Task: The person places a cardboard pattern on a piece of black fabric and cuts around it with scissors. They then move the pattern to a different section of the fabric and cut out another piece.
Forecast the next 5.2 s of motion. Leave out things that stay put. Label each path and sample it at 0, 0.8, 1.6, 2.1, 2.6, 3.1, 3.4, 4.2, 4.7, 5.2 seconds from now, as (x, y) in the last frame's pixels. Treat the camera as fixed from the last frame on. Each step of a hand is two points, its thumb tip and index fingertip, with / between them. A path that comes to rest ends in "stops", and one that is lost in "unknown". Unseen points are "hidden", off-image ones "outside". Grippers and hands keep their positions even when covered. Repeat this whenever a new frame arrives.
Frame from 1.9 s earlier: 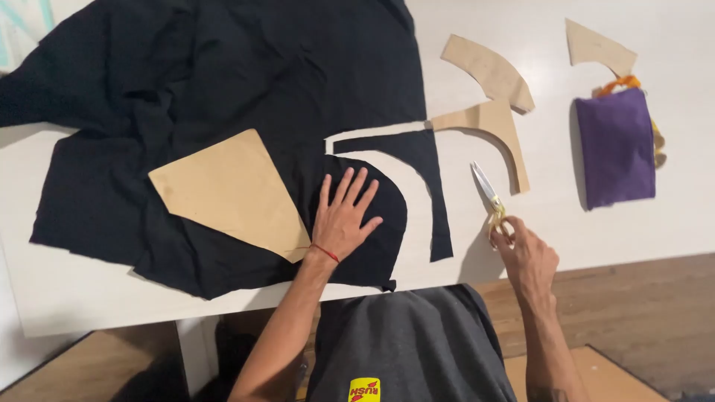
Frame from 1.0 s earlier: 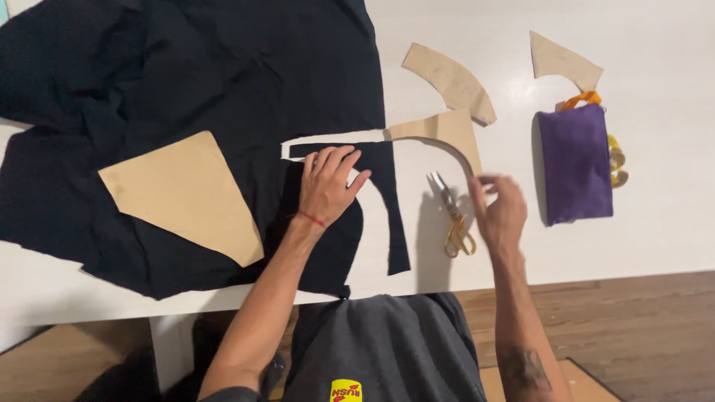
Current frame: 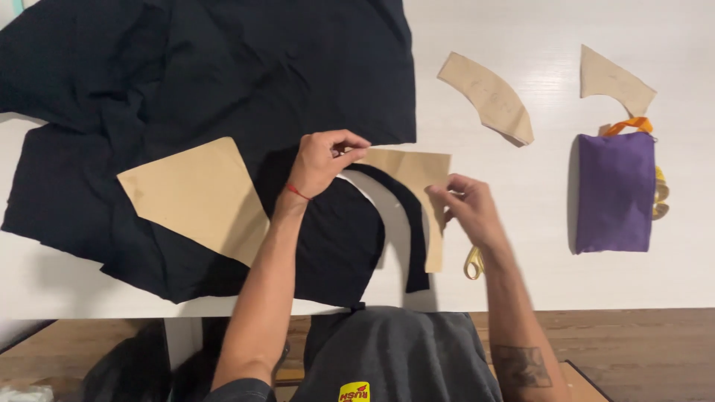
L-shaped cardboard pattern: (425, 173) (406, 175) (407, 174) (405, 175) (405, 174) (402, 176) (401, 177) (399, 174) (409, 173) (409, 172)
left hand: (370, 154)/(369, 145) (342, 158)/(343, 154) (343, 157)/(344, 152) (341, 158)/(340, 153) (339, 159)/(340, 153) (335, 160)/(336, 155) (333, 159)/(332, 154) (343, 161)/(340, 160) (345, 162)/(347, 159) (338, 165)/(338, 166)
right hand: (429, 190)/(431, 193) (408, 187)/(425, 188) (409, 191)/(426, 190) (414, 194)/(430, 187) (410, 206)/(426, 184) (401, 225)/(413, 199) (402, 223)/(410, 200) (409, 219)/(408, 188) (413, 219)/(420, 189) (414, 218)/(420, 188)

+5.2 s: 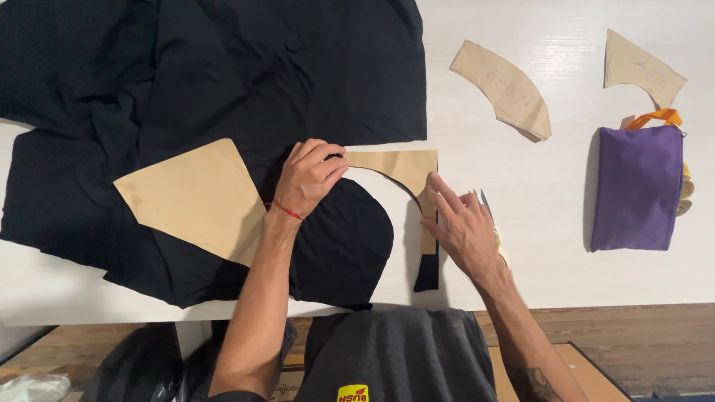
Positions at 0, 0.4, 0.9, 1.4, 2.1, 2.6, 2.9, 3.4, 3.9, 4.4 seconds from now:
L-shaped cardboard pattern: (418, 170) (420, 171) (420, 171) (475, 140) (561, 143) stops
L-shaped black fabric piece: (427, 272) (427, 272) (427, 272) (427, 272) (427, 272) (427, 272) (427, 272) (427, 272) (413, 177) (431, 210)
left hand: (344, 165)/(344, 167) (345, 166)/(343, 168) (349, 169)/(345, 170) (342, 173)/(346, 161) (393, 194)/(398, 179) (449, 232)/(437, 190) (425, 231)/(421, 207) (339, 172)/(336, 165) (355, 173)/(349, 168) (354, 190)/(351, 169)
right hand: (423, 220)/(430, 189) (423, 224)/(433, 189) (418, 240)/(438, 211) (488, 217)/(496, 204) (475, 255)/(475, 253) (463, 307)/(451, 298) (463, 312)/(469, 305) (466, 269)/(477, 262) (420, 171)/(435, 160) (453, 203)/(476, 189)

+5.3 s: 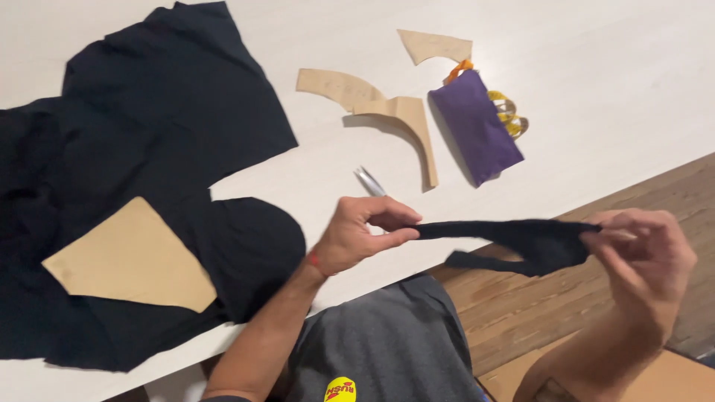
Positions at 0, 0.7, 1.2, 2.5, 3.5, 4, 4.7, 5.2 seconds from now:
L-shaped cardboard pattern: (410, 114) (410, 114) (414, 124) (462, 132) (534, 74) (540, 38) stops
L-shaped black fabric piece: (544, 242) (607, 78) (610, 71) stops
left hand: (416, 237)/(418, 219) (460, 143)/(460, 133) (397, 117)/(408, 103) (444, 123)/(437, 120) (460, 52)/(460, 43) (461, 46)/(462, 37) stops
right hand: (590, 242)/(610, 221) (627, 48)/(639, 33) (515, 30)/(517, 12) (477, 125)/(482, 88) (502, 37)/(510, 28) (492, 44)/(487, 24) (483, 32)/(487, 20) (481, 35)/(484, 25)

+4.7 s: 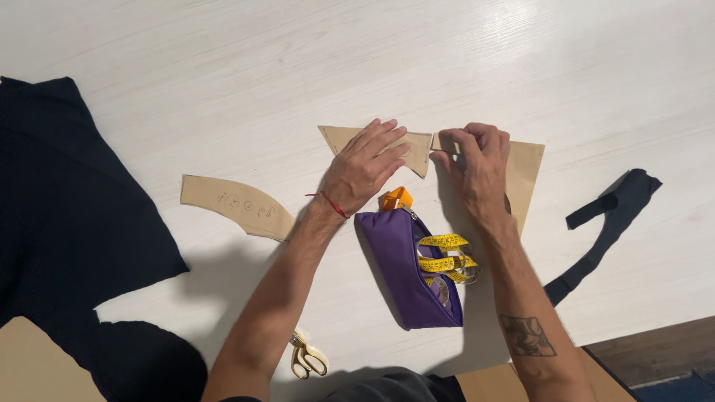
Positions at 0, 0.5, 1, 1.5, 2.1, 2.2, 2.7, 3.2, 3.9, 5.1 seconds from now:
left hand: (405, 163)/(409, 146) (404, 162)/(409, 145) (403, 161)/(408, 146) (421, 175)/(419, 158) (423, 167)/(420, 158) (420, 163)/(416, 158) (421, 148)/(416, 148) (417, 145)/(420, 141) (428, 149)/(424, 145) (422, 148)/(421, 132)

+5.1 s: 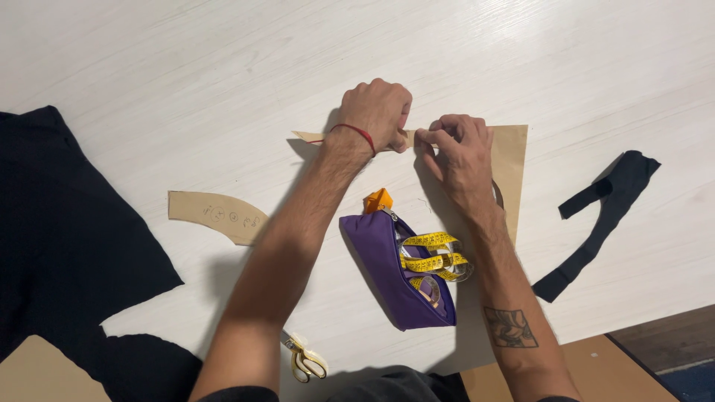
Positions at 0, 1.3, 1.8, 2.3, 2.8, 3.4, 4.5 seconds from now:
small pointed cardboard pattern: (353, 140) (347, 149) (347, 146) (337, 147) (351, 147) stops
left hand: (402, 146)/(398, 131) (401, 138)/(396, 146) (399, 135)/(400, 138) (406, 138)/(400, 123) (393, 179)/(393, 154) (357, 202)/(357, 192) (316, 322)/(314, 318)
right hand: (420, 144)/(419, 137) (418, 146)/(419, 138) (418, 144)/(419, 137) (417, 145)/(419, 139) (426, 146)/(425, 135) (448, 171)/(443, 163) (353, 327)/(333, 290)

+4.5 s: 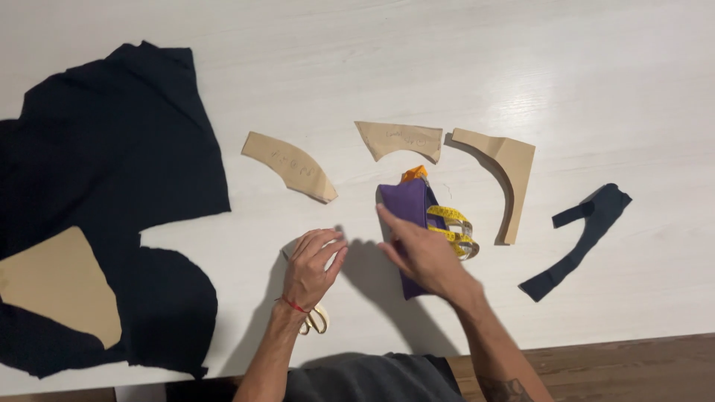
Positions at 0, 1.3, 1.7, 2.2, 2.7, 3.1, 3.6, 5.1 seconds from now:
gold-handled scissors: (314, 317) (314, 317) (298, 293) (299, 297) (363, 295) (372, 303) stops
curved cardboard pattern with writing: (292, 165) (292, 165) (292, 165) (292, 165) (292, 165) (292, 165) (286, 157) (248, 181)
left hand: (346, 248)/(345, 245) (238, 323)/(238, 319) (189, 343)/(191, 337) (197, 343)/(198, 338) (243, 332)/(245, 328) (273, 338)/(273, 334) (235, 360)/(236, 358) (85, 348)/(89, 336)
right hand: (382, 246)/(377, 207) (337, 261)/(375, 222) (301, 329)/(299, 304) (293, 329)/(296, 317) (357, 326)/(373, 312) (344, 275)/(350, 269) (302, 187)/(313, 143) (239, 351)/(253, 343)

